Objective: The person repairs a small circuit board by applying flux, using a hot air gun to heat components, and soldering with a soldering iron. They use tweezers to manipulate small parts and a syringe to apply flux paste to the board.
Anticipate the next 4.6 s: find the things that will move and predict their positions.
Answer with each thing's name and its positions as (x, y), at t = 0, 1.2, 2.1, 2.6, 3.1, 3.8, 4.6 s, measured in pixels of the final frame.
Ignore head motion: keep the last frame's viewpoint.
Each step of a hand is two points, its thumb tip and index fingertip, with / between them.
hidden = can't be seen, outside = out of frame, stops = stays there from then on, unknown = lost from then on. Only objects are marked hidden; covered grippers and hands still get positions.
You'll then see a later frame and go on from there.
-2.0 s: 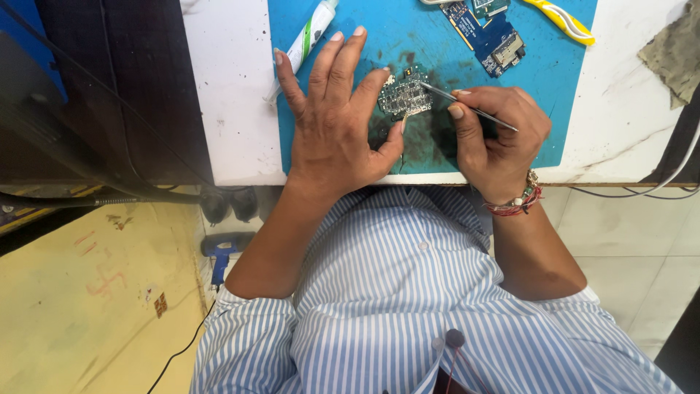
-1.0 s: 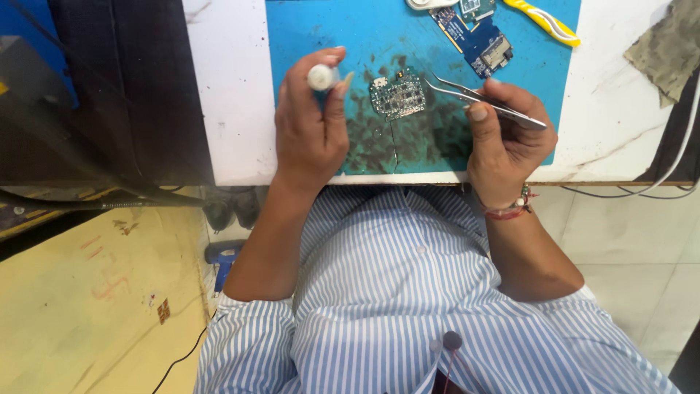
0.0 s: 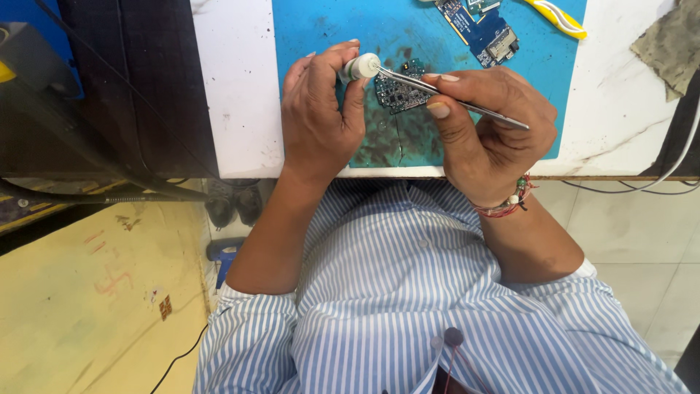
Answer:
curved metal tweezers: (453, 100) (462, 110) (465, 98) (463, 99) (463, 100) (492, 82) (468, 108)
white and green flux syringe: (357, 69) (364, 72) (297, 25) stops
left hand: (369, 65)/(355, 45) (369, 69)/(357, 51) (399, 126)/(383, 72) (401, 123)/(384, 71) (401, 122)/(384, 70) (394, 126)/(382, 63) (401, 120)/(384, 53)
right hand: (432, 98)/(445, 81) (439, 104)/(454, 90) (448, 93)/(460, 92) (445, 93)/(457, 92) (445, 93)/(457, 92) (477, 81)/(485, 70) (462, 108)/(467, 100)

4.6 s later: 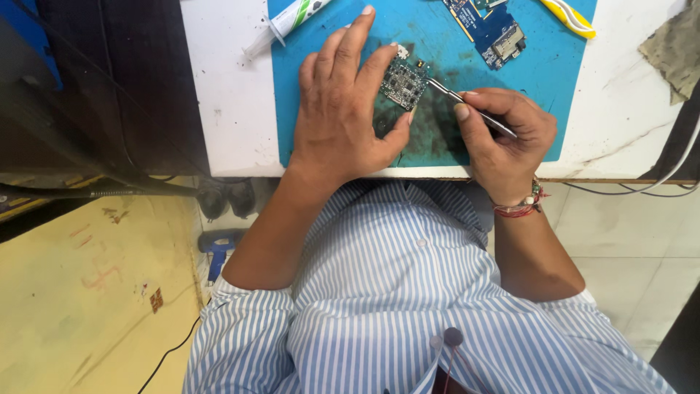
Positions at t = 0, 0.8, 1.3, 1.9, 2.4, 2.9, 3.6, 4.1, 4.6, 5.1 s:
curved metal tweezers: (471, 107) (454, 121) stops
left hand: (403, 118)/(389, 48) (402, 118)/(383, 50) (402, 118)/(382, 53) (401, 118)/(381, 52) (401, 118)/(379, 50) (401, 116)/(377, 57) stops
right hand: (465, 107)/(471, 99) (449, 121)/(455, 116) stops

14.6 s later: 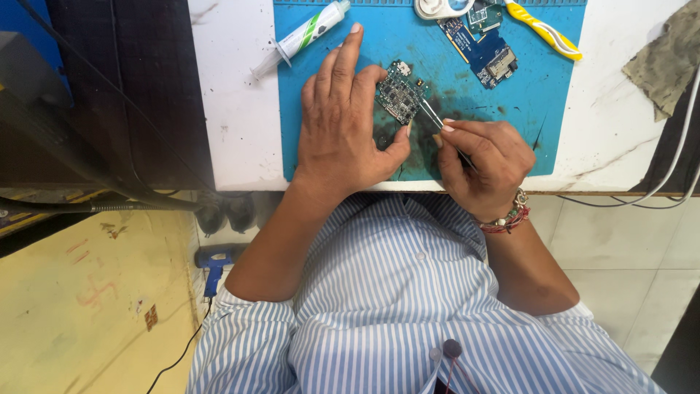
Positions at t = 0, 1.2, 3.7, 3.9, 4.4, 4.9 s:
small green circuit board: (400, 94) (401, 94) (415, 103) (415, 103) (415, 103) (410, 95)
curved metal tweezers: (448, 132) (450, 133) (481, 78) stops
black-handled soldering iron: hidden hidden hidden (450, 160) (577, 162) (538, 175)
right hand: (443, 134)/(449, 130) (444, 134)/(450, 132) (465, 135)/(479, 128) (436, 168)/(469, 145) (584, 143)/(581, 136) (528, 167)/(534, 159)

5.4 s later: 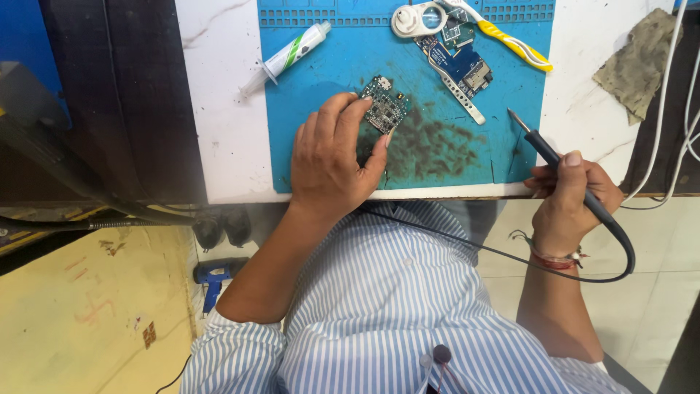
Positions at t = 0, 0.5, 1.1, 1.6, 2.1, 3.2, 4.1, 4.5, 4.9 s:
black-handled soldering iron: (563, 171) (537, 196) (520, 182) (455, 171) (455, 170) stops
right hand: (573, 154)/(552, 163) (517, 185)/(523, 174) (511, 170)/(512, 156) (435, 156)/(446, 149) (432, 155)/(444, 148) stops

